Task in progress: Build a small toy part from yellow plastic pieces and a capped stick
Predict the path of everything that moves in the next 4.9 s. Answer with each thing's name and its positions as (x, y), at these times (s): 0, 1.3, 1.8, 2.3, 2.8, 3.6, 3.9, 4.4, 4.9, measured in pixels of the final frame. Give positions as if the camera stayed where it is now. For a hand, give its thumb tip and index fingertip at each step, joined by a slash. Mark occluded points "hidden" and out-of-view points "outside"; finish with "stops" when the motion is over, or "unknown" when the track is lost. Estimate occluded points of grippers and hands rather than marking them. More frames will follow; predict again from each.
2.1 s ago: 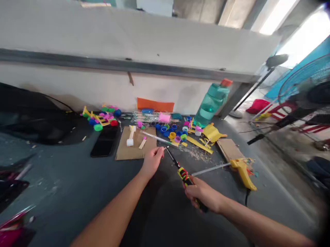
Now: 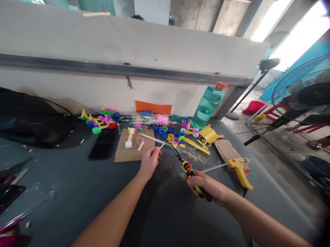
black and yellow pliers: (189, 170) (171, 151) stops
orange-handled wire cutters: hidden hidden hidden hidden (231, 140) (182, 156) (172, 157) (182, 164) (182, 170)
short white stick: (161, 147) (162, 145) (163, 145) (164, 144) (164, 145) (159, 146) (164, 151) (173, 156) (167, 152)
ribbed yellow plastic sheet: (209, 134) (209, 134) (210, 137) (209, 140) (205, 145) stops
left hand: (159, 147)/(160, 155) (160, 148)/(160, 155) (161, 148)/(161, 153) (164, 148)/(161, 150) (164, 147)/(162, 151) (157, 150)/(160, 156) (162, 156)/(165, 160) (169, 162)/(172, 166) (164, 154)/(162, 166)

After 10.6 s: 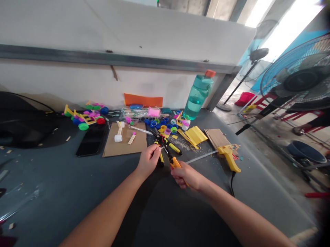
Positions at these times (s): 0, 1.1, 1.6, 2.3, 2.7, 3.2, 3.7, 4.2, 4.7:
right hand: (170, 175)/(173, 170) (171, 173)/(174, 174) (171, 173)/(175, 174) (174, 170)/(175, 171) (172, 170)/(174, 170) (172, 171)/(174, 171) (170, 167)/(175, 173) stops

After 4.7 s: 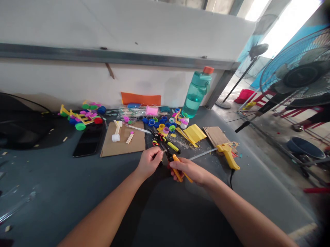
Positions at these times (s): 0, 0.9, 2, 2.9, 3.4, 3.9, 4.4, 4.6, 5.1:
orange-handled wire cutters: (173, 160) (173, 160) (174, 160) (173, 161) (173, 160) (173, 160) (169, 163) (167, 164) (163, 174)
short white stick: (164, 152) (164, 151) (164, 150) (164, 150) (164, 151) (164, 150) (148, 139) (141, 137) (133, 137)
left hand: (162, 151)/(156, 160) (163, 151)/(156, 159) (162, 149)/(158, 159) (163, 149)/(158, 159) (164, 149)/(157, 159) (165, 149)/(157, 158) (148, 140)/(146, 151) (139, 138)/(139, 149) (133, 137)/(133, 148)
right hand: (168, 164)/(173, 169) (174, 172)/(174, 172) (173, 171)/(172, 170) (173, 173)/(174, 175) (171, 171)/(173, 176) (171, 171)/(175, 174) unknown

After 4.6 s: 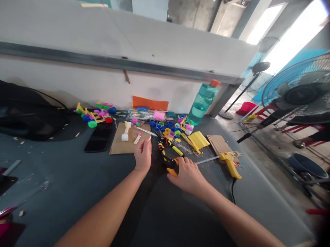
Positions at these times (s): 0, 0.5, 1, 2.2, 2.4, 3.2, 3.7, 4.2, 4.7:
black and yellow pliers: (166, 145) (166, 145) (167, 142) (204, 133) (210, 132) stops
orange-handled wire cutters: (172, 167) (167, 176) (167, 176) (167, 176) (167, 176) (184, 160) (184, 168) stops
short white stick: (150, 139) (143, 137) (143, 137) (146, 136) (146, 137) (156, 140) (171, 152) (173, 157) (174, 157)
left hand: (149, 139)/(148, 150) (143, 137)/(142, 148) (142, 137)/(142, 146) (145, 136)/(145, 145) (145, 137)/(145, 146) (155, 143)/(157, 149) (169, 152)/(165, 164) (172, 155)/(166, 166) (174, 157)/(167, 167)
right hand: (169, 174)/(176, 162) (165, 164)/(173, 158) (165, 154)/(173, 140) unknown

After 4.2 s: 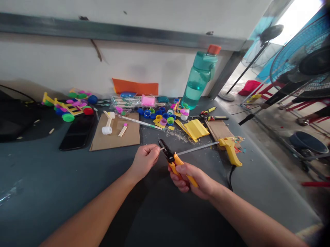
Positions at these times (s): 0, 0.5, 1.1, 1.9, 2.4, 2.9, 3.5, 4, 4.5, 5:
orange-handled wire cutters: (174, 161) (173, 160) (173, 161) (172, 154) stops
left hand: (160, 148)/(153, 160) (162, 149)/(155, 161) (163, 150)/(156, 162) (160, 144)/(155, 155) (161, 145)/(157, 155) (161, 144)/(156, 154) (160, 144)/(158, 154) (161, 146)/(157, 155) stops
right hand: (176, 169)/(172, 171) (176, 170)/(171, 171) (177, 171)/(171, 172) (173, 162)/(171, 165) (172, 164)/(172, 166) (171, 162)/(172, 163) (171, 163)/(172, 162) (174, 162)/(171, 167) (174, 162)/(175, 167) (175, 162)/(171, 166)

